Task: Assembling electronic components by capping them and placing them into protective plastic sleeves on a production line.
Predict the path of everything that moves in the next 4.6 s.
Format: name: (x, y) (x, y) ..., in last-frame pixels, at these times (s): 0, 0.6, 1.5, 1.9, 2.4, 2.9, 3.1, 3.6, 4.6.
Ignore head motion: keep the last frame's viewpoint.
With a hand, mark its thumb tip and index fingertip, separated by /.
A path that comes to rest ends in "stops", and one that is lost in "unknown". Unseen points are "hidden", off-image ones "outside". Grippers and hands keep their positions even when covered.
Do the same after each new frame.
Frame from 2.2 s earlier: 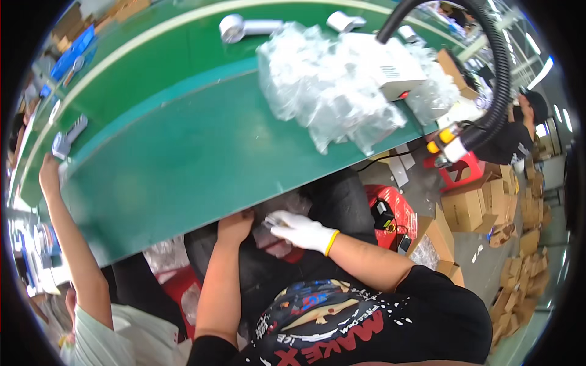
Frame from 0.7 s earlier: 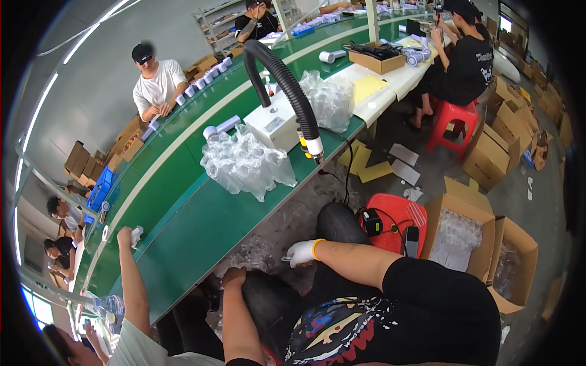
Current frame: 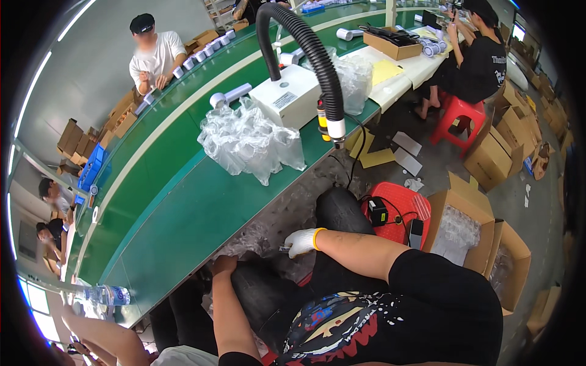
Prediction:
clear plastic handle cover: (284, 248) (283, 249) (284, 251) (297, 246) (291, 263) hidden hidden hidden hidden
left hand: (237, 257)/(229, 259) (242, 256)/(234, 256) (230, 260)/(225, 261) (241, 245)/(235, 247) (261, 252)/(258, 253) (310, 253)/(302, 247) (307, 250)/(299, 244) (304, 251)/(298, 245) (299, 256)/(292, 252)
right hand: (293, 258)/(296, 254) (289, 256)/(292, 252) (290, 259)/(301, 257) (299, 253)/(307, 249) (296, 268)/(299, 259) (300, 258)/(294, 254) (302, 254)/(297, 249) (299, 248)/(297, 243) (303, 255)/(303, 252)

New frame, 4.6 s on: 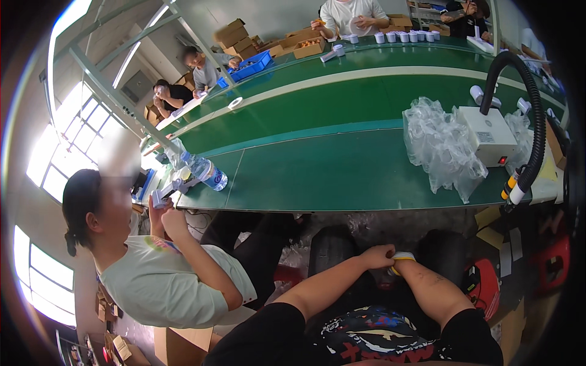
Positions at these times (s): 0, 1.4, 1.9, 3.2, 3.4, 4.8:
lavender handheld fan: (163, 195) (163, 195) (163, 195) (374, 221) (382, 234) (436, 248)
clear plastic handle cover: hidden hidden hidden (412, 221) (416, 233) (395, 274)
left hand: (394, 263)/(391, 255) (388, 262)/(385, 259) (398, 265)/(391, 265) (337, 233)/(320, 201) (344, 247)/(330, 210) (382, 233)/(378, 219)
right hand: (387, 263)/(389, 261) (377, 258)/(380, 254) (388, 261)/(389, 260) (419, 238)/(429, 216) (423, 246)/(430, 224) (372, 292)/(365, 286)

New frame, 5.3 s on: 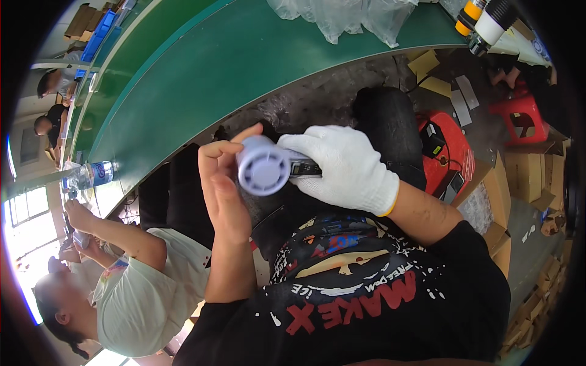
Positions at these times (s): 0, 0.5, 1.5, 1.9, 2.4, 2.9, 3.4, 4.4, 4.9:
lavender handheld fan: (277, 167) (268, 185) outside stops
clear plastic handle cover: (305, 168) (296, 181) hidden hidden hidden hidden hidden hidden hidden
clear plastic handle cover: hidden hidden hidden (394, 78) (302, 155) (350, 112) (414, 107) (297, 136) hidden
clear plastic sleeve: hidden hidden hidden (399, 80) (306, 152) (325, 148) hidden hidden hidden
left hand: (233, 164)/(236, 136) (269, 183)/(258, 157) outside (372, 98)/(364, 87) (315, 156)/(302, 139) (318, 162)/(314, 142) (248, 135)/(241, 131) (248, 133)/(241, 131) (345, 151)/(344, 140)
right hand: (292, 177)/(288, 154) (296, 187)/(297, 169) (315, 160)/(317, 149) (323, 133)/(325, 128) (308, 152)/(297, 132) (356, 121)/(358, 96) (433, 101)/(418, 82) (310, 144)/(304, 127) (334, 152)/(331, 145)

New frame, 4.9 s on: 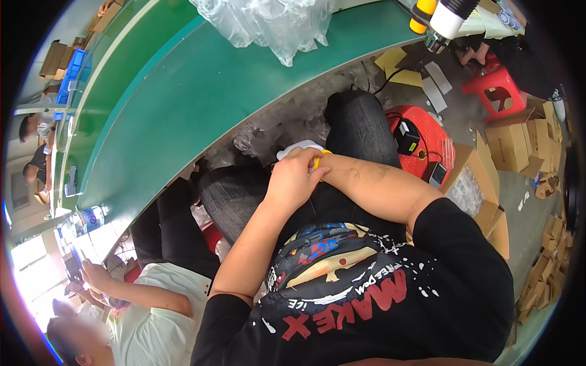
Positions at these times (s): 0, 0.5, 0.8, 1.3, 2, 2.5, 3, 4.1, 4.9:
clear plastic handle cover: hidden hidden hidden (279, 122) (274, 137) (280, 132) (275, 139) (259, 142) (279, 131)
left hand: (321, 168)/(318, 157) (307, 159)/(308, 155) (328, 168)/(332, 167) (328, 172)/(327, 161) (330, 179)/(325, 177) (248, 164)/(247, 160) (225, 144)/(216, 140) (196, 169)/(192, 168) (213, 152)/(209, 153)
right hand: (313, 167)/(309, 160) (322, 161)/(320, 156) (323, 161)/(322, 152) (270, 132)/(275, 121) (272, 120)/(262, 125) (277, 123)/(266, 128) (274, 148)/(274, 139) (252, 138)/(259, 141) (273, 125)/(279, 130)

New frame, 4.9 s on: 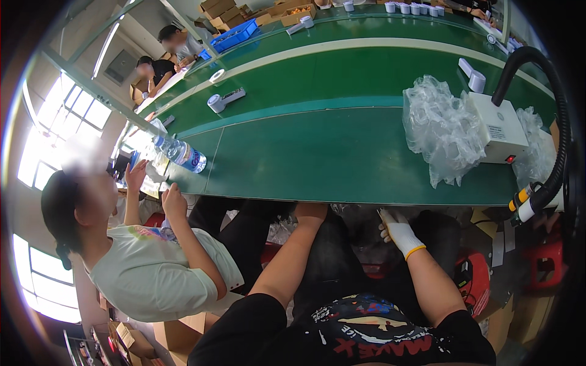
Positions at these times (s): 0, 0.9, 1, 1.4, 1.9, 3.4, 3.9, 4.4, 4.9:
clear plastic handle cover: (382, 218) (379, 227) (380, 229) (381, 229) (379, 229) (375, 227) (373, 228) (368, 224) (374, 227)
left hand: (323, 196)/(318, 195) (311, 199)/(308, 202) (312, 199)/(308, 201) (315, 202)/(307, 199) (314, 196)/(309, 187) (312, 195)/(305, 197) (311, 196)/(305, 195) (302, 200)/(295, 193) (308, 204)/(302, 201)
right hand: (382, 211)/(381, 217) (375, 220)/(375, 222) (376, 221)/(376, 223) (376, 221)/(377, 224) (374, 221)/(375, 224) (372, 229)/(374, 231) (370, 233)/(373, 234) (363, 224)/(367, 228) (370, 229)/(373, 234)

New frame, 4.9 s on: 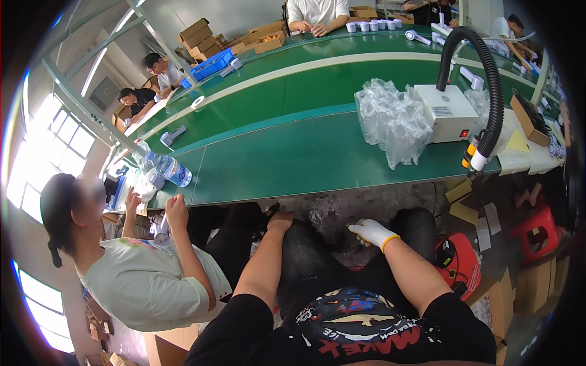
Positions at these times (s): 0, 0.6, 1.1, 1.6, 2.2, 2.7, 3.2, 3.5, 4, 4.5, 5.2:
lavender handheld fan: hidden hidden hidden hidden hidden (254, 149) (254, 149) (254, 149) (254, 149) (254, 149) (277, 199)
left hand: (292, 216)/(286, 214) (220, 275)/(259, 188) (284, 173)/(290, 115) (239, 180)/(225, 146) (214, 162)/(206, 135) (255, 183)/(260, 154) (251, 175)/(247, 143) (252, 191)/(241, 154) (273, 203)/(271, 149) (239, 153)/(219, 139) (270, 210)/(247, 187)
right hand: (350, 228)/(354, 234) (342, 234)/(354, 244) (348, 236)/(355, 246) (351, 233)/(359, 240) (349, 234)/(355, 239) (346, 234)/(354, 244) (350, 236)/(358, 243) (346, 234)/(352, 239) (351, 236)/(357, 241) (352, 239)/(358, 228) (355, 231)/(358, 208)

